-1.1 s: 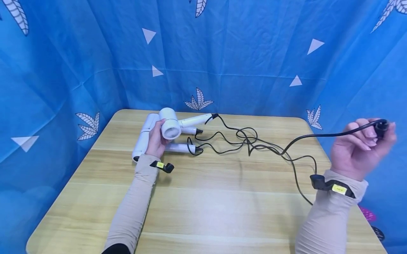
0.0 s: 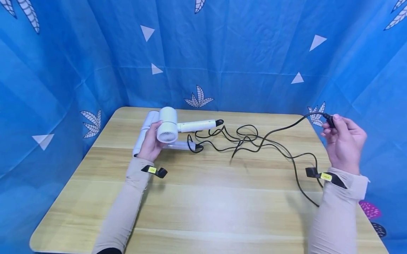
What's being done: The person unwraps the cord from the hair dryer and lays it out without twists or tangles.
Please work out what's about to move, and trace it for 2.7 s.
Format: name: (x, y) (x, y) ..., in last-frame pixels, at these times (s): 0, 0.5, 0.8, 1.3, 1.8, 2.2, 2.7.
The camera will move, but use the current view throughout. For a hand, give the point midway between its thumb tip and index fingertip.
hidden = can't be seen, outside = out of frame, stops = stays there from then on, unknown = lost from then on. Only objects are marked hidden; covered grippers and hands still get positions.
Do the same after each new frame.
white hair dryer: (170, 126) (165, 145) (163, 153) (161, 158) (156, 159) stops
black power cord with plug: (263, 142) (272, 154) (271, 155) (269, 155) (272, 160) (269, 157) (268, 160)
left hand: (161, 121) (155, 142) (153, 149) (152, 153) (147, 157) stops
right hand: (332, 116) (339, 124) (340, 128) (351, 139) (355, 153) (341, 171) (337, 186)

